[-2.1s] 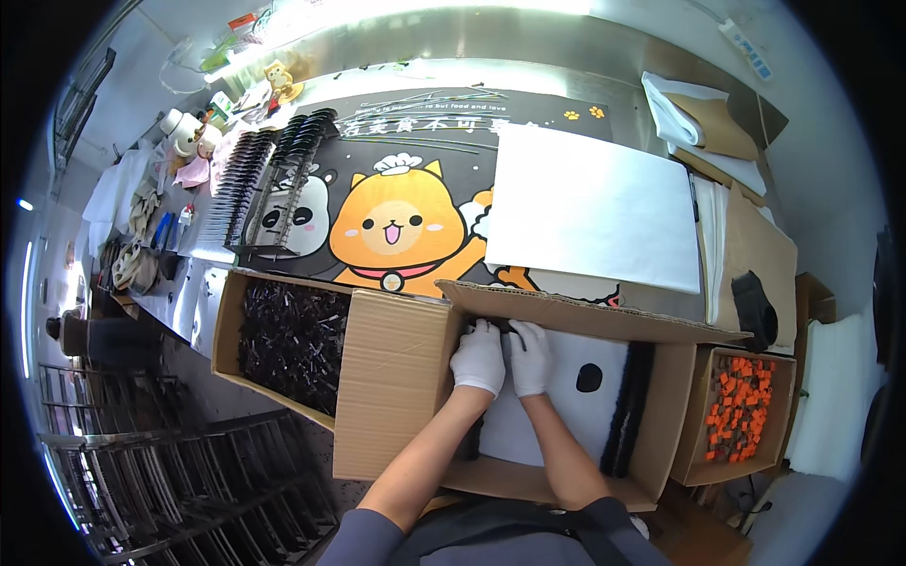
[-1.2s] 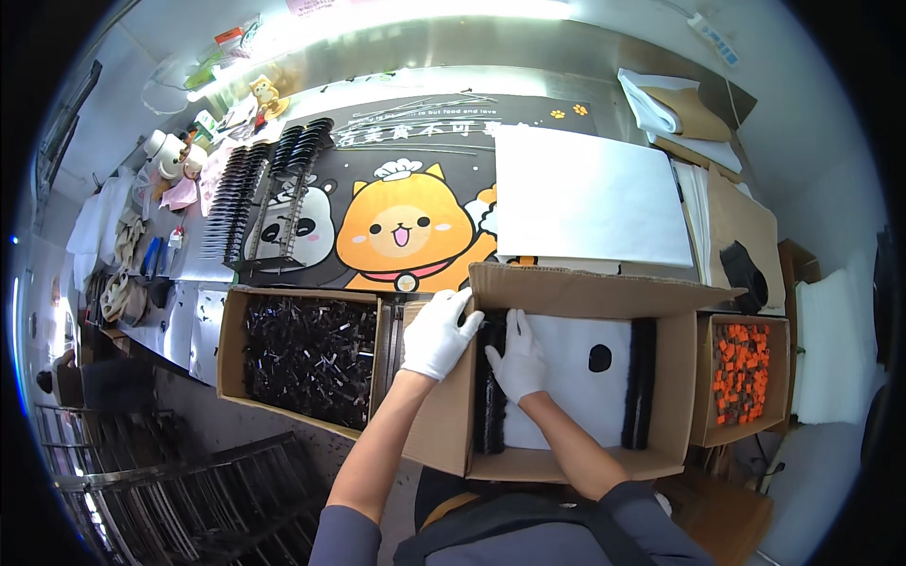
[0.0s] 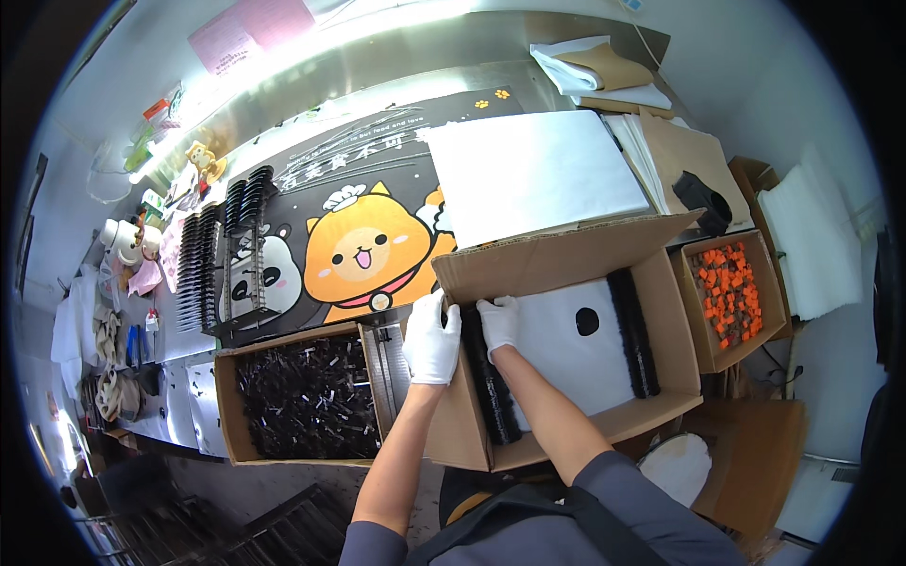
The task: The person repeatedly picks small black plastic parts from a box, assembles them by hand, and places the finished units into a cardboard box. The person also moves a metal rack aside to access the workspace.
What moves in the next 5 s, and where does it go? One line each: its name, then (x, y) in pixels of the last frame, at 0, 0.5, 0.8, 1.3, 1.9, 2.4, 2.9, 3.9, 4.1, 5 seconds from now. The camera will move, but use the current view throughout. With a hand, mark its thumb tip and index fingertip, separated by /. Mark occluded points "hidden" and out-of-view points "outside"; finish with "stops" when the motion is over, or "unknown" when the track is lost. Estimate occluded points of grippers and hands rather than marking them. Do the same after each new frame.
stack of black oval lenses: (586, 321) (586, 321) (586, 321) (586, 321) (585, 320) (486, 348) (358, 268) stops
stack of black oval lenses: hidden hidden hidden hidden (401, 310) (333, 274) (330, 262) (304, 269) stops
white paper sheet: (535, 173) (535, 173) (535, 173) (535, 173) (535, 173) (535, 173) (531, 168) (373, 211) (377, 195) (609, 347)
left hand: (453, 309)/(442, 290) (454, 312)/(442, 294) (456, 313)/(444, 295) (457, 309)/(446, 292) (418, 304)/(406, 284) (330, 280)/(321, 252) (328, 263)/(310, 246) (300, 268)/(286, 252) (267, 323)/(251, 240) (602, 335)/(614, 311)
right hand: (481, 298)/(492, 300) (477, 306)/(485, 313) (470, 308)/(479, 310) (472, 325)/(486, 312) (584, 318)/(600, 314) (479, 348)/(463, 321) (410, 203)/(439, 186) (306, 139)/(319, 145) (374, 128)/(408, 150) (708, 319)/(712, 321)

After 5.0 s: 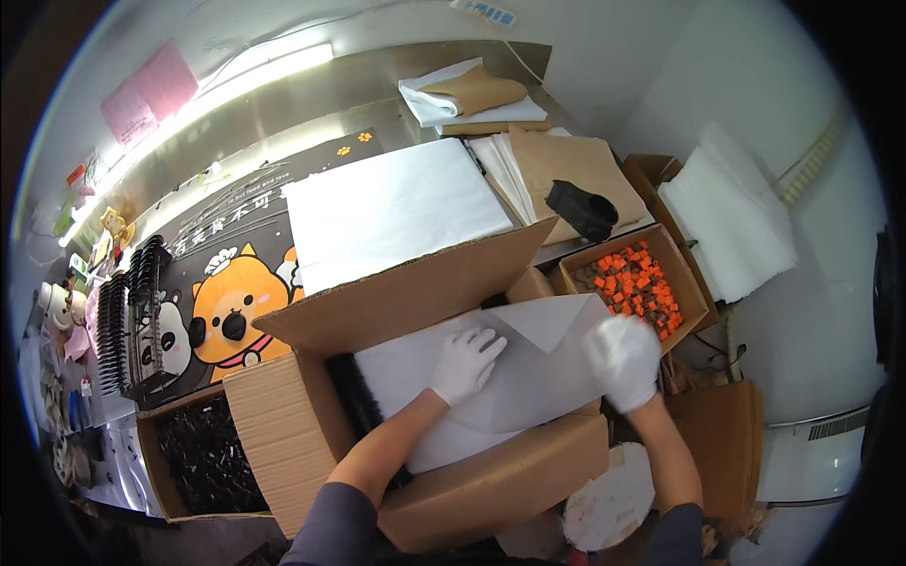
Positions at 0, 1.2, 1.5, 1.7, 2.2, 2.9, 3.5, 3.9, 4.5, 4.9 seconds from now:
white paper sheet: (488, 379) (452, 387) (452, 387) (452, 387) (452, 387) (452, 387) (452, 387) hidden hidden hidden
white paper sheet: (396, 208) (392, 202) (390, 203) (393, 206) (374, 209) (377, 210) (286, 201) (419, 406) (462, 381) (472, 373)
left hand: (489, 365)/(498, 339) (265, 453)/(264, 442) (236, 416)/(238, 402) (257, 346)/(266, 336) (326, 295)/(330, 266) (328, 292)/(325, 259) (198, 390)/(239, 301) (319, 421)/(336, 410) (375, 412)/(386, 407) (392, 392)/(388, 383)
right hand: (597, 333)/(601, 335) (334, 236)/(350, 210) (351, 236)/(357, 238) (354, 236)/(358, 242) (343, 237)/(346, 243) (338, 238)/(343, 245) (246, 334)/(265, 325) (428, 416)/(416, 362) (406, 406)/(398, 385) (424, 445)/(426, 437)

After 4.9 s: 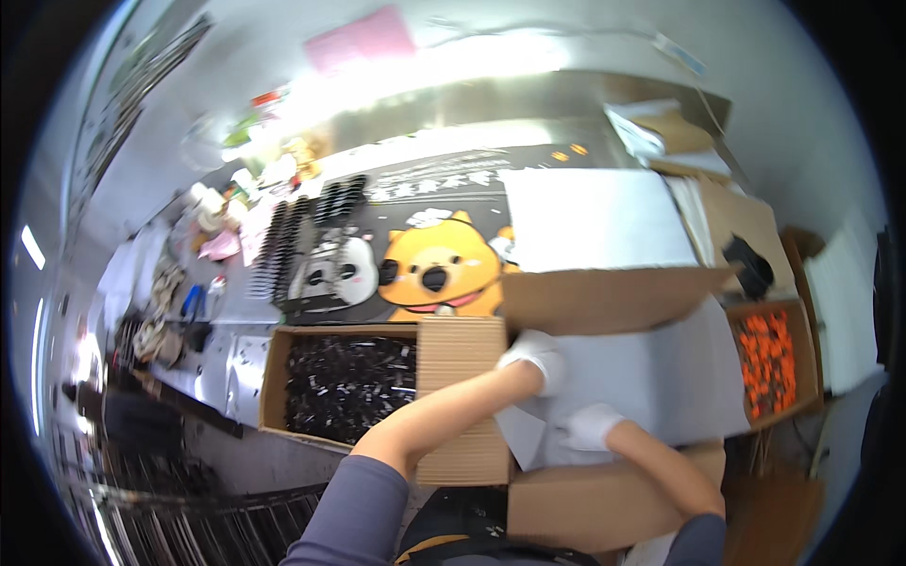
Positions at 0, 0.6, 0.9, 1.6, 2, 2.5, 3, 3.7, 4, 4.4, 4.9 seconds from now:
bunch of dark lenses: hidden hidden hidden hidden (370, 233) (343, 226) (345, 337) hidden hidden hidden (355, 202)
left hand: (559, 381)/(555, 373) (304, 267)/(304, 251) (350, 224)/(352, 213) (359, 231)/(359, 228) (371, 234)/(372, 235) (348, 231)/(355, 228) (343, 331)/(348, 343) (331, 394)/(345, 389) (344, 197)/(351, 196) (366, 218)/(369, 216) (359, 211)/(366, 204)
right hand: (565, 438)/(565, 433) (382, 292)/(380, 276) (378, 217)/(379, 204) (375, 225)/(381, 218) (377, 231)/(381, 233) (369, 214)/(370, 221) (341, 343)/(355, 339) (359, 328)/(365, 331) (371, 192)/(376, 190) (380, 211)/(385, 207) (377, 217)/(380, 220)

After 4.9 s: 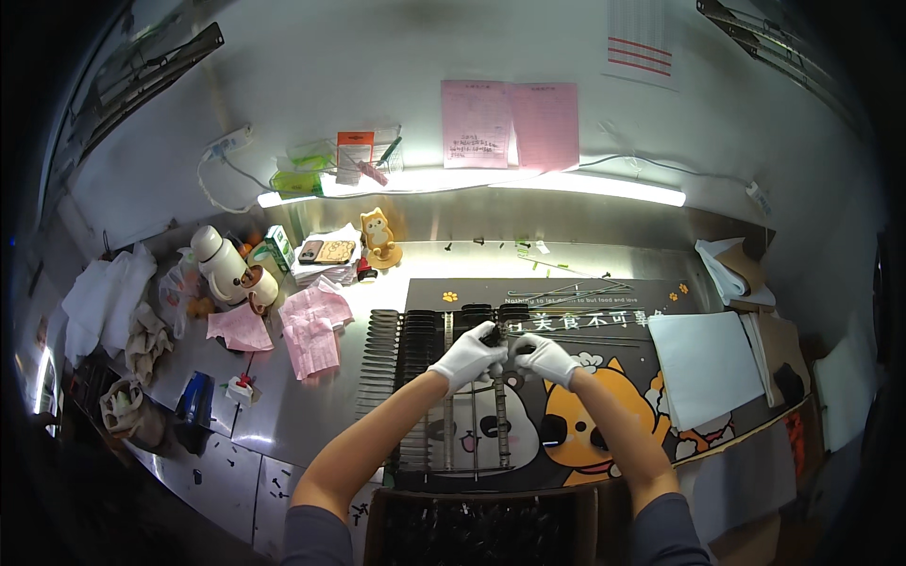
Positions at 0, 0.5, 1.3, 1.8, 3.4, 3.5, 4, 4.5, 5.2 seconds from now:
bunch of dark lenses: (491, 337) (475, 518) (477, 543) (472, 544) hidden hidden hidden hidden hidden
left hand: (506, 353)/(500, 339) (485, 529)/(494, 495) (484, 552)/(487, 531) outside/(487, 518) (459, 485)/(466, 480) (454, 361)/(455, 355) (482, 332)/(482, 326) (488, 317)/(485, 316) (463, 534)/(464, 534)
right hand: (511, 356)/(510, 358) (481, 527)/(487, 517) (487, 548)/(493, 546) (478, 554)/(485, 541) (515, 477)/(521, 472) (516, 358)/(521, 363) (507, 328)/(504, 324) (497, 328)/(495, 328) (452, 510)/(452, 503)

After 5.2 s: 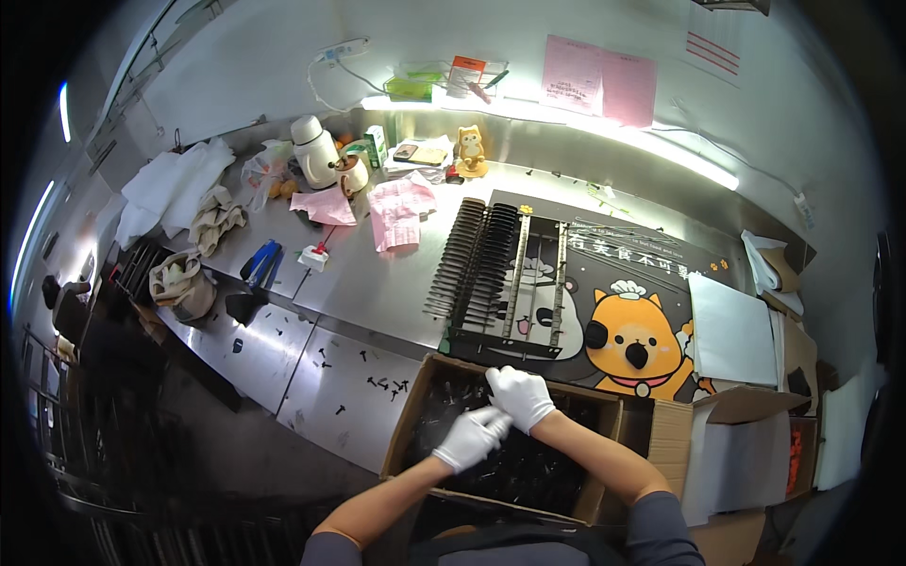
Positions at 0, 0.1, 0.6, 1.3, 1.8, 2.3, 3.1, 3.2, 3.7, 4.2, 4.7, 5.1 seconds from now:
stack of black oval lenses: (596, 334) (596, 334) (596, 334) (596, 334) (596, 334) (596, 334) (596, 334) (596, 334) (596, 334) (584, 338) (573, 327) (564, 323)
bunch of dark lenses: hidden hidden hidden hidden (433, 338) (458, 336) (513, 380) (520, 386) (554, 412) (554, 406) (544, 409) (536, 401)
left hand: (496, 416)/(495, 420) (479, 458)/(480, 447) (445, 310)/(453, 308) (460, 330)/(459, 316) (450, 338)/(447, 332) (461, 336)/(460, 328) (501, 444)/(500, 446) (504, 449)/(511, 435) (568, 419)/(568, 417) (560, 382)/(577, 387) (544, 384)/(564, 389) (538, 378)/(555, 379)
right hand: (492, 389)/(494, 384) (486, 403)/(484, 399) (470, 316)/(476, 304) (473, 325)/(477, 323) (472, 339)/(476, 330) (472, 329)/(478, 319) (517, 431)/(519, 428) (523, 439)/(523, 432) (605, 347)/(610, 341) (591, 348)/(599, 348) (587, 334)/(597, 336) (557, 329)/(578, 330)

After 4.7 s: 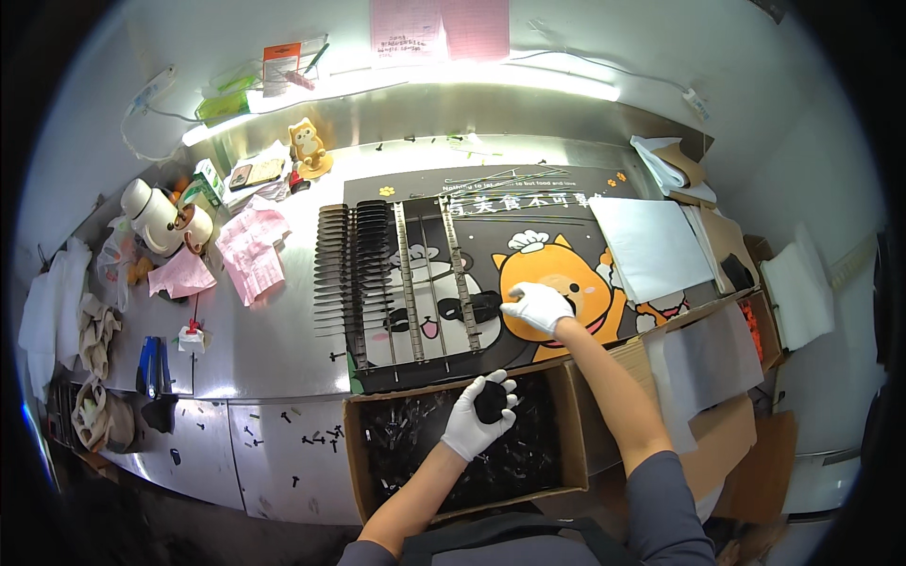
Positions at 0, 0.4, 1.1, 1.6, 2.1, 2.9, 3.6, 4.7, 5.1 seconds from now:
stack of black oval lenses: (569, 304) (569, 304) (569, 304) (569, 304) (560, 311) (560, 384) (708, 368) (676, 333) (676, 333)
stack of black oval lenses: (486, 304) (475, 303) (493, 401) (476, 409) (525, 349) (540, 432) (698, 389) (699, 338) (629, 362)
bunch of dark lenses: (490, 402) (478, 397) (489, 419) (475, 413) (523, 354) (536, 428) (684, 390) (689, 340) (622, 363)
left hand: (478, 378)/(501, 374) (469, 374)/(487, 366) (476, 384)/(509, 389) (477, 406)/(483, 384) (535, 334)/(532, 327) (542, 398)/(545, 396) (691, 404)/(699, 376) (695, 343)/(694, 334) (652, 422)/(662, 411)
right hand: (502, 305)/(514, 300) (469, 310)/(491, 301) (507, 406)/(501, 393) (552, 372)/(549, 364) (557, 320)/(568, 308) (539, 392)/(537, 373) (700, 376)/(702, 364) (691, 347)/(679, 351) (630, 366)/(626, 353)

